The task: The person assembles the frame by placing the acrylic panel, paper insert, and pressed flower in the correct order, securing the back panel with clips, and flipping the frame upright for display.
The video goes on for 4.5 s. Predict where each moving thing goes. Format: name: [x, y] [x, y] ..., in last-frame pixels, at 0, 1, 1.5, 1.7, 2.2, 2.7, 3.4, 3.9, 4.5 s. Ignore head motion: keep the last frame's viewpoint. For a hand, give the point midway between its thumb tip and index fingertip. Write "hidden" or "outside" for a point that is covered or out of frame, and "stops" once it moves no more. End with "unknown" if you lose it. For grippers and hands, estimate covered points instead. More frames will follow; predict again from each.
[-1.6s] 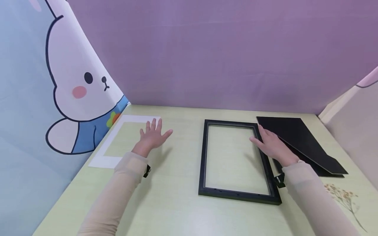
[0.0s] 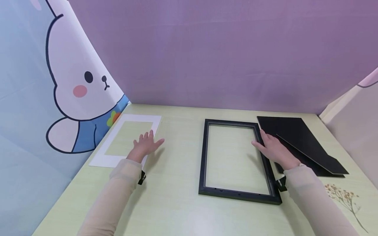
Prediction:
left hand: [155, 135] [153, 146] [154, 151] stops
right hand: [256, 136] [256, 139] [257, 144] [257, 146] [261, 151] [264, 152] stops

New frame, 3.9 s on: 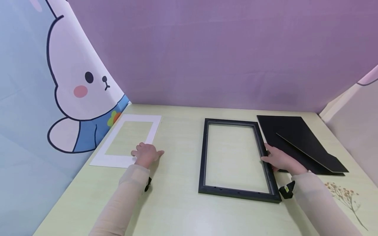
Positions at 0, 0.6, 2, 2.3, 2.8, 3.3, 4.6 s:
left hand: [154, 153] [154, 153] [156, 155] [154, 155] [154, 154] [148, 154] [145, 153]

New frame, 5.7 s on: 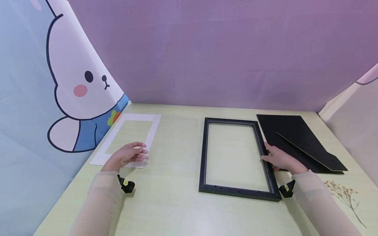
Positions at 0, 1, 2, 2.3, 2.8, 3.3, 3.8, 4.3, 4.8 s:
clear acrylic panel: [174, 138] [180, 134] [198, 129] [203, 129] [211, 129] [216, 131] [222, 132] [226, 133] [231, 136]
left hand: [143, 148] [149, 141] [163, 136] [167, 136] [175, 136] [179, 138] [186, 139] [191, 140] [196, 142]

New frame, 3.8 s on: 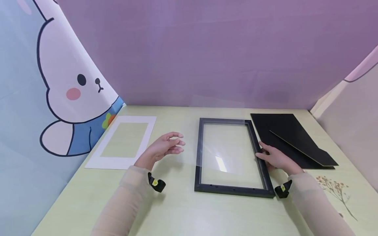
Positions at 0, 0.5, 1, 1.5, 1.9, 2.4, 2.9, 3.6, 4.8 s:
clear acrylic panel: [216, 132] [220, 133] [225, 135] [227, 138] [228, 139] [229, 143] [230, 147] [230, 151] [231, 152]
left hand: [180, 139] [185, 140] [190, 142] [195, 144] [197, 146] [199, 151] [200, 155] [201, 160] [201, 160]
right hand: [257, 148] [259, 147] [260, 144] [259, 141] [257, 142] [258, 143] [258, 147] [257, 150] [257, 151]

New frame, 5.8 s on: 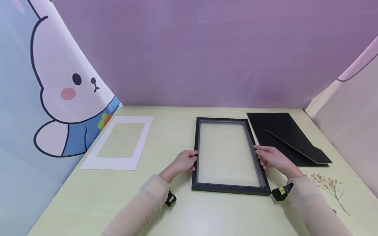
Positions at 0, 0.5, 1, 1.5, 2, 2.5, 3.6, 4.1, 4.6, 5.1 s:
left hand: [196, 154] [197, 157] [197, 156] [195, 154] [187, 149] [173, 143] [147, 140] [133, 141] [116, 146] [110, 150]

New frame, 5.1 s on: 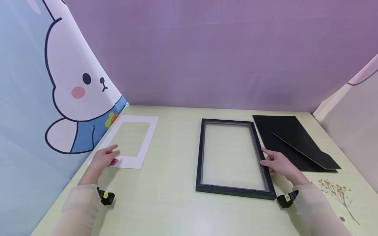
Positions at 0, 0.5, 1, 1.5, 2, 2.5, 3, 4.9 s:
left hand: [117, 149] [114, 152] [108, 151] [104, 153] [100, 156] [104, 160] [101, 159] [93, 154]

